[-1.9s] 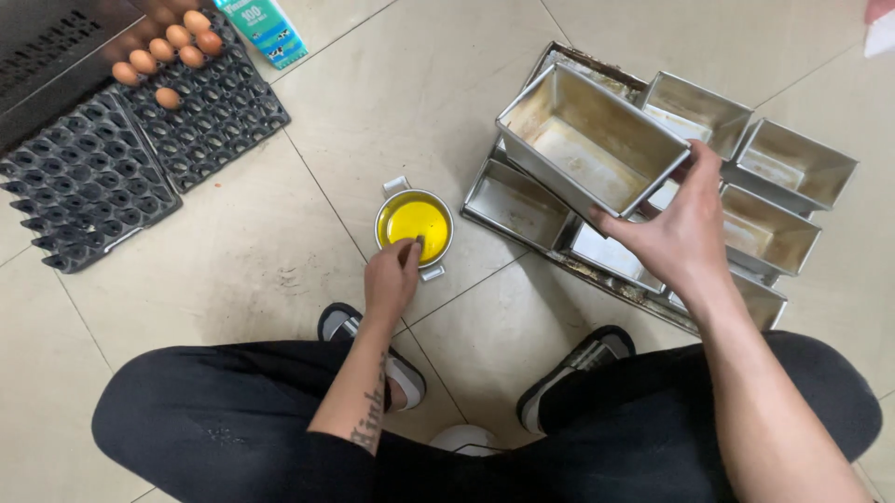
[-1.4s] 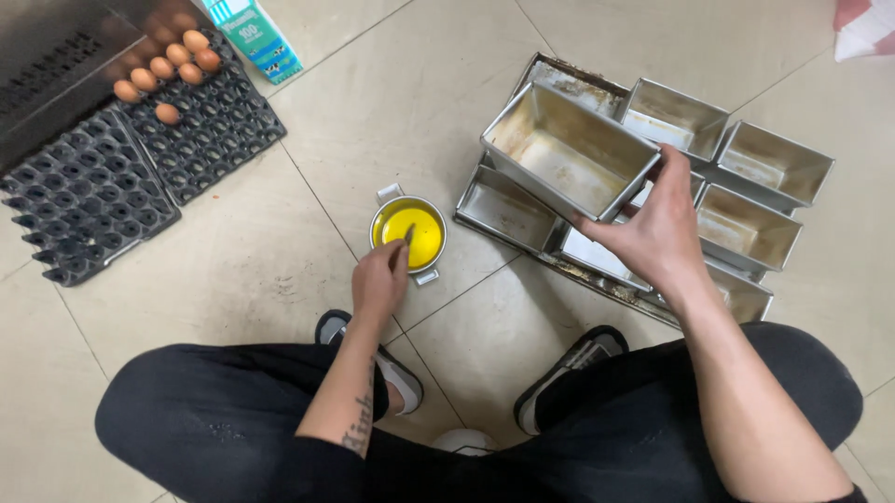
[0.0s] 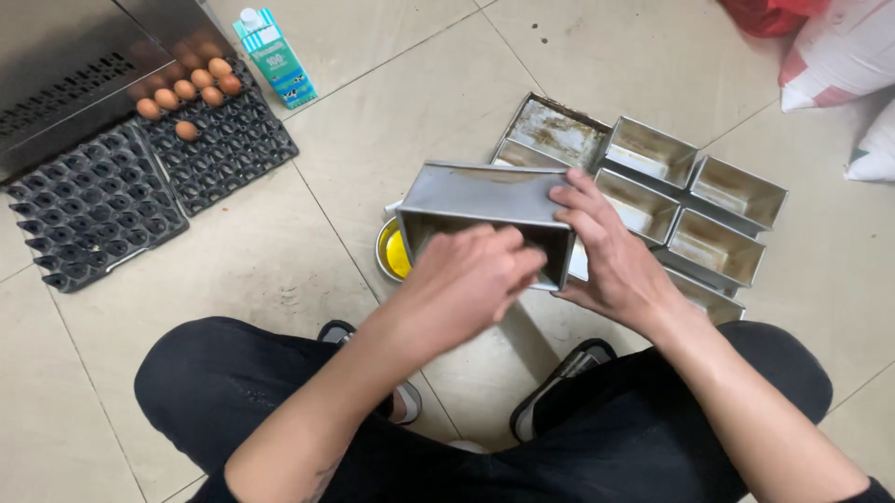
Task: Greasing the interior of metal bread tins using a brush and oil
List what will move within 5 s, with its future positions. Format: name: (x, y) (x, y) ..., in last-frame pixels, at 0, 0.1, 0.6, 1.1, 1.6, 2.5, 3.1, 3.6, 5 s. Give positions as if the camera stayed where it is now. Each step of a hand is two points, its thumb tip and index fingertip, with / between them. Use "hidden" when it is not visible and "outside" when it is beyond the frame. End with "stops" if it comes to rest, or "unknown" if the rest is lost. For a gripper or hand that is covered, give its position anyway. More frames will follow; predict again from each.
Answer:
metal bread tin: (487, 224) (505, 218) (498, 214) (523, 206) (519, 215) (521, 218) (515, 229) (512, 232) (521, 226)
wooden-handled pastry brush: (537, 269) (541, 276) (549, 273) (558, 271) (523, 271) (501, 265) hidden hidden (485, 261)
left hand: (520, 279)/(517, 276) (529, 315)/(515, 317) (511, 282)/(521, 282) (536, 305)/(531, 304) (512, 308)/(520, 303) (483, 286)/(492, 273) (465, 274)/(464, 268) (483, 266)/(477, 267) (474, 292)/(466, 296)
right hand: (539, 289)/(556, 209) (551, 276)/(573, 199) (550, 277)/(581, 209) (575, 266)/(602, 195) (575, 273)/(597, 206) (579, 279)/(599, 209) (554, 283)/(583, 217) (553, 284)/(567, 222) (555, 280)/(591, 219)

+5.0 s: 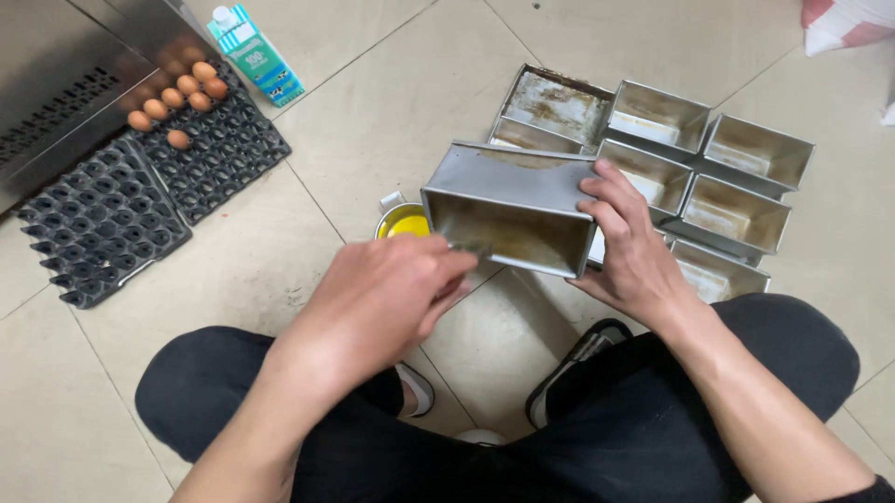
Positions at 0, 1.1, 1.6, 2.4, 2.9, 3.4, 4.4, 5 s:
metal bread tin: (509, 210) (495, 212) (493, 204) (501, 202) (571, 178) (586, 149) (567, 162) (560, 171)
wooden-handled pastry brush: (468, 251) (531, 255) (536, 289) (451, 232) (396, 227) (414, 238) (412, 240) (419, 254)
left hand: (458, 285)/(453, 289) (517, 288)/(521, 286) (510, 341)/(521, 329) (432, 281)/(438, 276) (387, 236)/(389, 237) (412, 241)/(410, 243) (413, 257)/(417, 233) (408, 248)/(409, 247)
right hand: (549, 263)/(580, 198) (546, 264)/(572, 202) (550, 260)/(571, 196) (540, 261)/(576, 189) (597, 230)/(644, 142) (583, 205)/(664, 137) (572, 214)/(645, 144) (573, 220)/(640, 152)

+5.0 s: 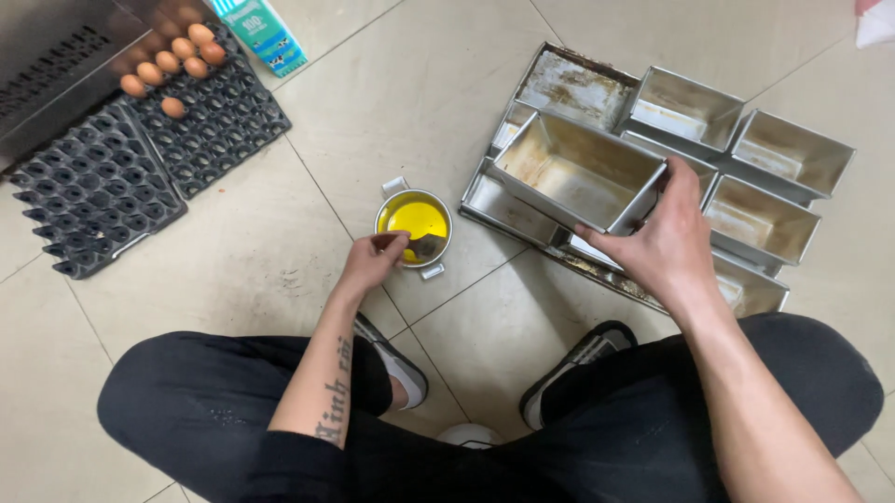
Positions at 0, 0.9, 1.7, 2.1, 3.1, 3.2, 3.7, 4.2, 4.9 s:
metal bread tin: (576, 173) (472, 321) (496, 359) (501, 378) (514, 364) (516, 366) (517, 368) (539, 364) (538, 362)
wooden-handled pastry brush: (417, 246) (449, 267) hidden hidden (491, 332) (488, 333) (473, 339) hidden hidden
left hand: (406, 240)/(407, 237) (482, 277)/(490, 269) (499, 323)/(503, 336) (523, 374)/(522, 376) (488, 327)/(503, 332) (494, 374)/(500, 381) (472, 335)/(481, 337) (509, 404)/(495, 420) (464, 372)/(469, 370)
right hand: (585, 230)/(667, 159) (542, 346)/(534, 242) (573, 372)/(545, 273) (584, 389)/(554, 278) (605, 399)/(574, 269) (608, 392)/(575, 266) (611, 405)/(575, 265) (615, 406)/(583, 264) (626, 413)/(596, 263)

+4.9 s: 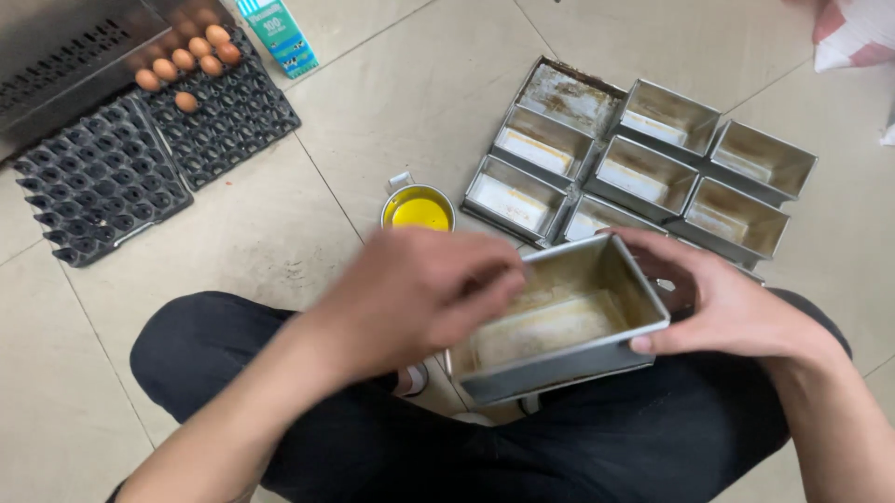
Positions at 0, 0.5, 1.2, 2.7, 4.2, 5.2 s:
metal bread tin: (555, 319) (570, 323) (572, 340) (556, 336) (555, 263) (587, 77)
wooden-handled pastry brush: hidden hidden hidden (505, 271) (458, 116) (378, 119)
left hand: (513, 281)/(513, 287) (509, 355)/(489, 370) (521, 363)/(502, 384) (512, 262)/(507, 289) (449, 101)/(460, 102) (372, 130)/(380, 121)
right hand: (637, 352)/(604, 232) (659, 353)/(614, 237) (649, 365)/(596, 252) (655, 344)/(602, 236) (623, 303)/(621, 204) (624, 122)/(626, 56)

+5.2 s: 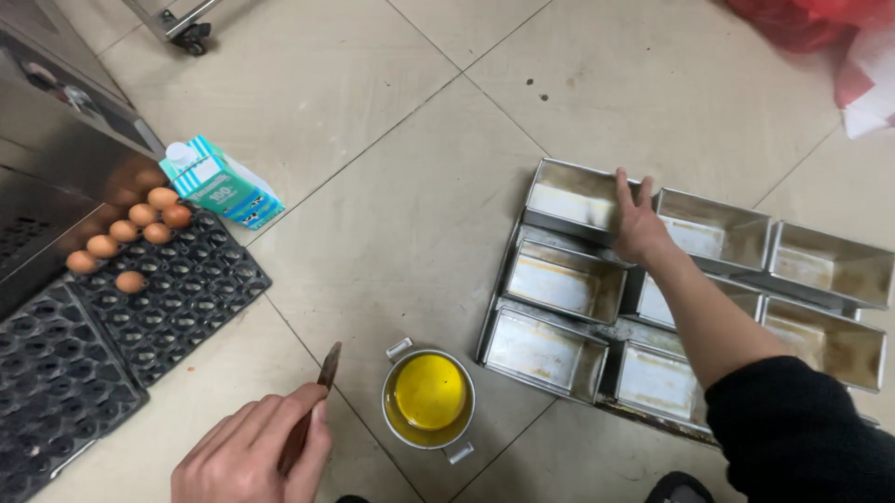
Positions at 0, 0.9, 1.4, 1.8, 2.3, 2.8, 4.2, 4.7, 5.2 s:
metal bread tin: (580, 201) (633, 392) stops
metal bread tin: (664, 386) (664, 386) (664, 386) (664, 386) (664, 386) (664, 386) (638, 366) (563, 455) (531, 446)
wooden-handled pastry brush: (316, 393) (285, 442) (290, 465) (291, 474) (369, 475) (368, 448) (347, 473) (394, 417) (404, 408)
stained metal baking tray: (678, 321) (678, 321) (678, 321) (678, 321) (656, 309) (649, 299) (660, 396) stops
left hand: (309, 413)/(319, 396) (294, 455)/(292, 426) (297, 477)/(297, 446) (295, 492)/(295, 458) outside/(375, 470) (374, 472)/(375, 442) (347, 492)/(346, 474) (391, 415)/(391, 408) (406, 413)/(406, 404)

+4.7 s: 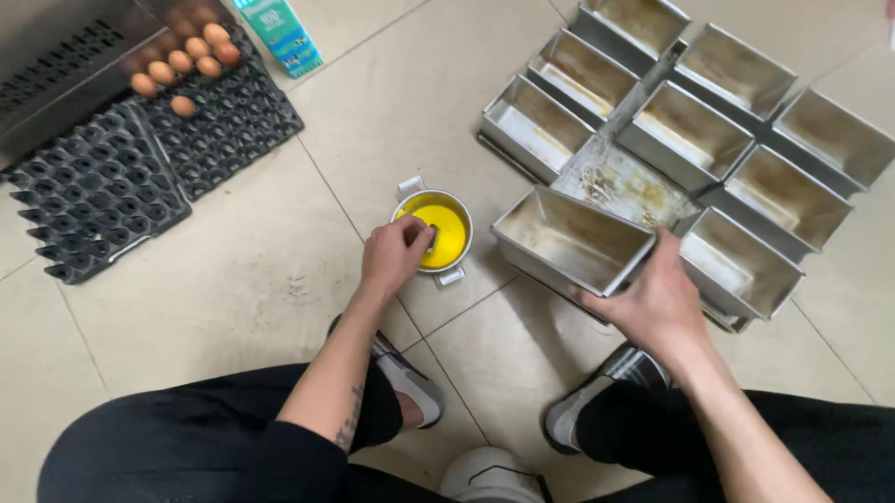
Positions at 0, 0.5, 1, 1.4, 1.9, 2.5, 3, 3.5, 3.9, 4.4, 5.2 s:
metal bread tin: (573, 245) (546, 246) (543, 251) (531, 249) (507, 234) (509, 224) (506, 225) (496, 240) (498, 231) (515, 217) (511, 219)
wooden-handled pastry brush: (429, 238) (437, 235) (431, 243) (469, 233) (501, 254) (512, 264) (507, 252) (481, 242) (503, 266) (507, 241) (457, 228)
left hand: (428, 232)/(427, 232) (439, 236)/(439, 236) (428, 248)/(431, 244) (457, 237)/(474, 227) (517, 243)/(523, 240) (531, 254)/(531, 253) (526, 243)/(528, 240) (504, 245)/(495, 261) (518, 257)/(511, 270) (498, 253)/(504, 249) (481, 229)/(491, 220)
right hand: (569, 291)/(651, 230) (548, 285)/(614, 233) (539, 289)/(607, 233) (538, 303)/(599, 228) (526, 315)/(592, 239) (516, 306)/(595, 239) (516, 308)/(594, 236) (520, 314)/(576, 233) (522, 305)/(584, 225) (533, 298)/(605, 222) (526, 300)/(599, 228)

